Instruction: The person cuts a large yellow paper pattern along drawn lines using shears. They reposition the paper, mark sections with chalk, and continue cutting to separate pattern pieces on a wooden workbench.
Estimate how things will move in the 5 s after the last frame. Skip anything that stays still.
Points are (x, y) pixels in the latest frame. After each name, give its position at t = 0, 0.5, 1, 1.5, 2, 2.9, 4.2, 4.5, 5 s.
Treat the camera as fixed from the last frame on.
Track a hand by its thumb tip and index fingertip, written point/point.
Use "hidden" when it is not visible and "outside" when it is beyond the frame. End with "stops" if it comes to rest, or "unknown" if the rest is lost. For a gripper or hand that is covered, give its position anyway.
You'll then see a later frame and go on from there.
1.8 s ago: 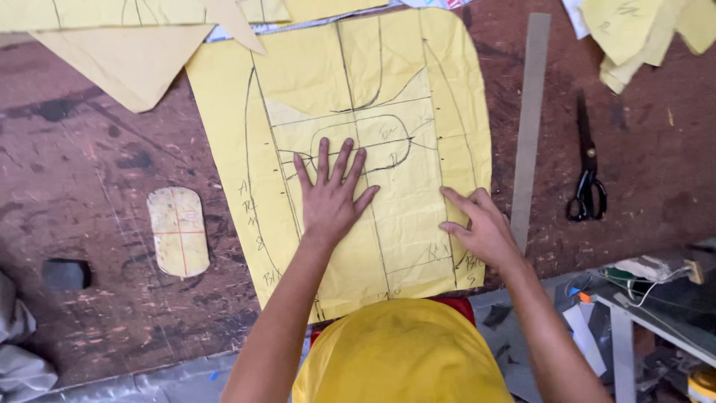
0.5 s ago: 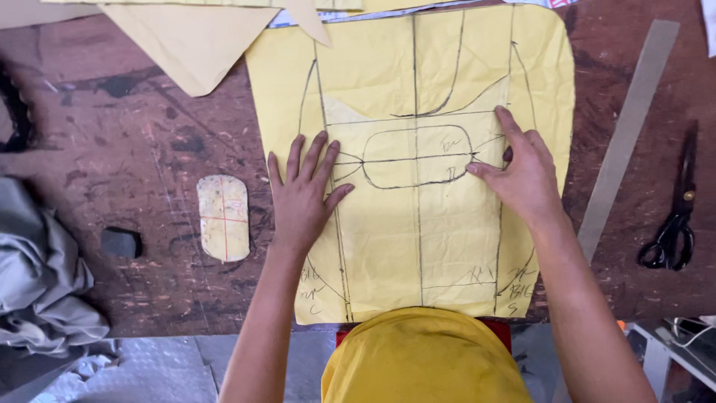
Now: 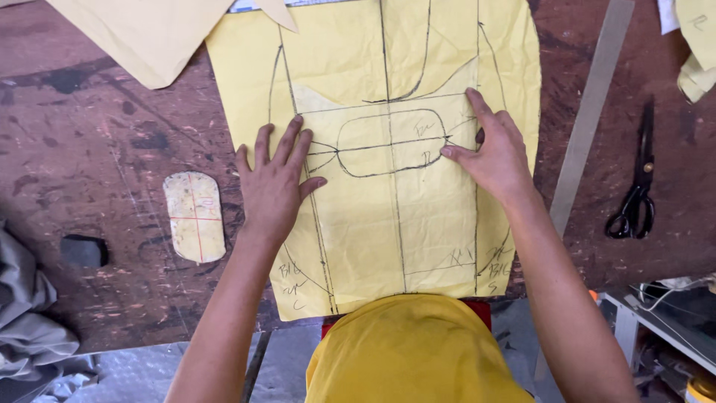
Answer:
pale yellow paper pattern piece with oval drawing: (393, 188) (394, 179) (394, 184) (397, 186) (395, 180) (390, 178) (394, 200) (392, 197) (396, 203)
left hand: (323, 184)/(306, 131) (323, 178)/(314, 121) (329, 175)/(314, 128) (432, 175)/(425, 135) (433, 178)/(426, 135) (431, 188)/(425, 145) (431, 197)/(424, 155) stops
right hand: (443, 155)/(474, 90) (440, 148)/(471, 84) (442, 151)/(472, 84) (444, 150)/(473, 83) (447, 141)/(470, 87) (448, 150)/(473, 96) (446, 157)/(470, 108) (448, 157)/(470, 109) (454, 161)/(478, 90)

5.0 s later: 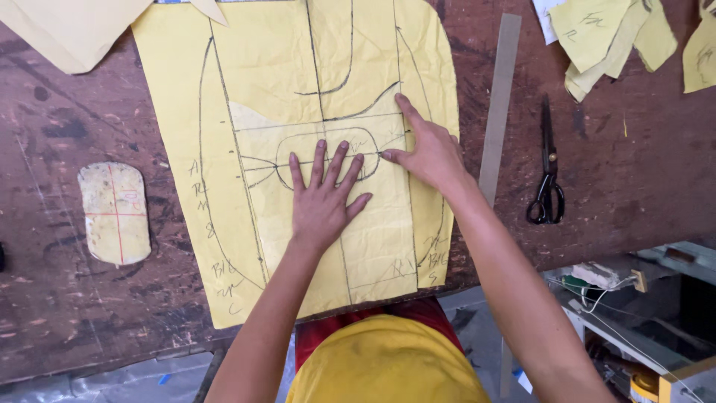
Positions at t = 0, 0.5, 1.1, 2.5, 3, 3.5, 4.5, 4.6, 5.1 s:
pale yellow paper pattern piece with oval drawing: (333, 201) (325, 198) (321, 215) (330, 203) (320, 203) (333, 195) (332, 185) (332, 190) (327, 189)
small dark marking chalk: hidden hidden hidden hidden hidden hidden (415, 130) (428, 133) (479, 179)
left hand: (370, 194)/(361, 153) (363, 269)/(333, 244) (389, 287)/(354, 271) (332, 285)/(290, 282) (338, 180)/(318, 157) (332, 164)/(309, 136) (336, 162)/(291, 127) (334, 165)/(288, 129) (329, 160)/(284, 128)
right hand: (386, 159)/(404, 94) (379, 163)/(396, 102) (375, 163)/(391, 127) (379, 178)/(394, 113) (370, 167)/(386, 99) (379, 155)/(398, 90) (390, 149)/(408, 87) (406, 148)/(423, 92) (455, 183)/(467, 144)

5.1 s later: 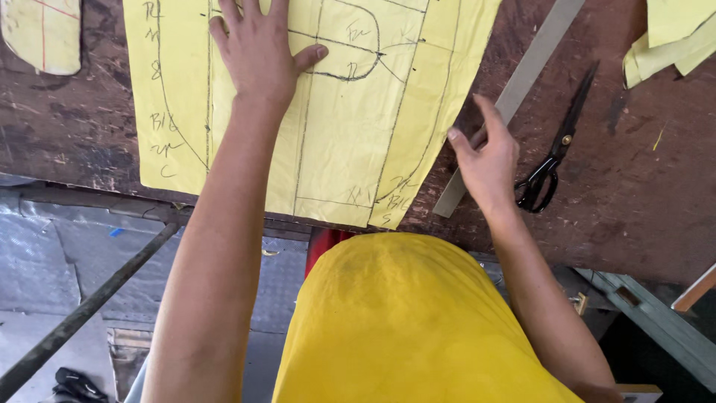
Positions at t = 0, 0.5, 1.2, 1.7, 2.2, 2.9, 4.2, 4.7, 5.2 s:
pale yellow paper pattern piece with oval drawing: (308, 95) (318, 112) (307, 89) stops
small dark marking chalk: (478, 138) (450, 144) (409, 154) (484, 176) (545, 194) (604, 230) hidden hidden hidden
left hand: (319, 55)/outside (323, 63)/outside (329, 140)/(317, 110) (276, 230)/(273, 220) (328, 151)/(309, 115) (367, 192)/(363, 168) (459, 190)/(466, 166) (464, 197)/(471, 174) (276, 203)/(251, 185)
right hand: (450, 133)/(480, 92) (362, 163)/(363, 108) (387, 158)/(395, 113) (482, 160)/(491, 147) (535, 188)/(546, 179) (595, 227)/(610, 222) (602, 215)/(618, 205) (677, 65)/(694, 55) (670, 81)/(686, 64)

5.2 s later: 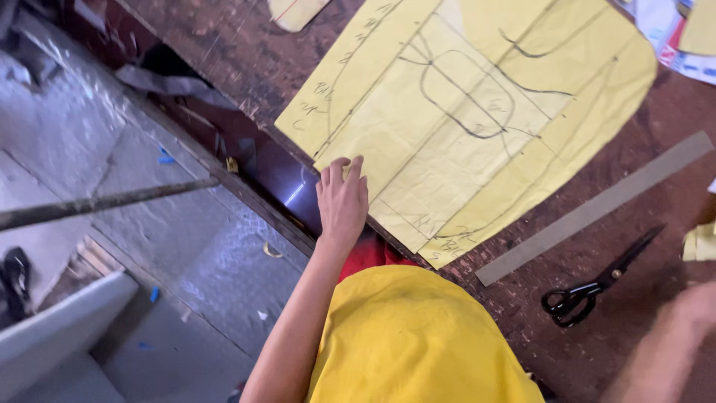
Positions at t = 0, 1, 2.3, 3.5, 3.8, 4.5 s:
pale yellow paper pattern piece with oval drawing: (442, 134) (442, 134) (442, 134) outside outside outside
small dark marking chalk: hidden (349, 107) (479, 136) (525, 262) (535, 273) hidden
left hand: (364, 182)/(359, 157) (338, 166)/(335, 140) (356, 184)/(353, 151) outside outside (318, 95)/(339, 73)
right hand: (702, 271)/outside (346, 112)/(343, 107) (471, 137)/(473, 131) (519, 254)/(521, 247) (539, 271)/(549, 266) (584, 330)/(610, 328)

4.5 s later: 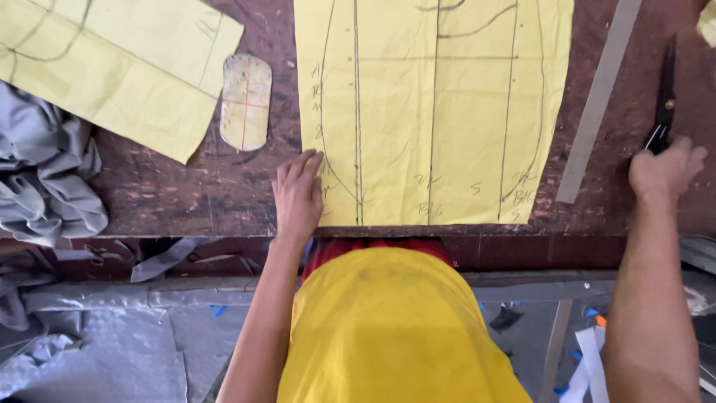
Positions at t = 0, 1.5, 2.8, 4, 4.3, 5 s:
black tailor's shears: (665, 112) (665, 112) (643, 133) (355, 271) (350, 269) (351, 247)
left hand: (316, 178)/(318, 150) (323, 205)/(320, 148) (318, 208)/(321, 155) (311, 204)/(338, 164) (309, 206)/(336, 164) (308, 204)/(331, 159)
right hand: (651, 155)/(669, 137) (502, 209)/(528, 180) (621, 179)/(643, 170) (364, 320)/(356, 306) (353, 315)/(351, 299) (352, 295)/(351, 280)

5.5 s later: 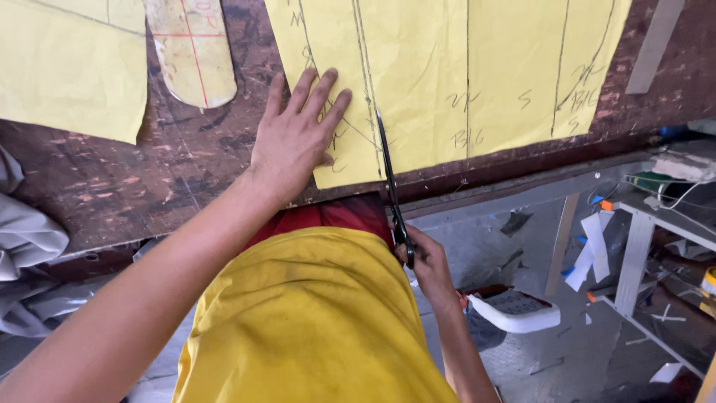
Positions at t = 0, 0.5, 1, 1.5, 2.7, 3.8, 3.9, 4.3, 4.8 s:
black tailor's shears: (393, 196) (392, 180) (389, 162) (389, 125) (377, 57) outside outside outside outside
left hand: (325, 166)/(347, 94) (329, 167)/(344, 92) (330, 169)/(344, 94) (333, 167)/(345, 90) (333, 155)/(346, 83) stops
right hand: (400, 250)/(394, 229) (398, 236)/(395, 217) (398, 221)/(393, 203) (399, 204)/(395, 186) (391, 152)/(388, 139) (385, 104)/(379, 95) (385, 98)/(379, 89) (381, 80)/(376, 73) (377, 59)/(371, 51)

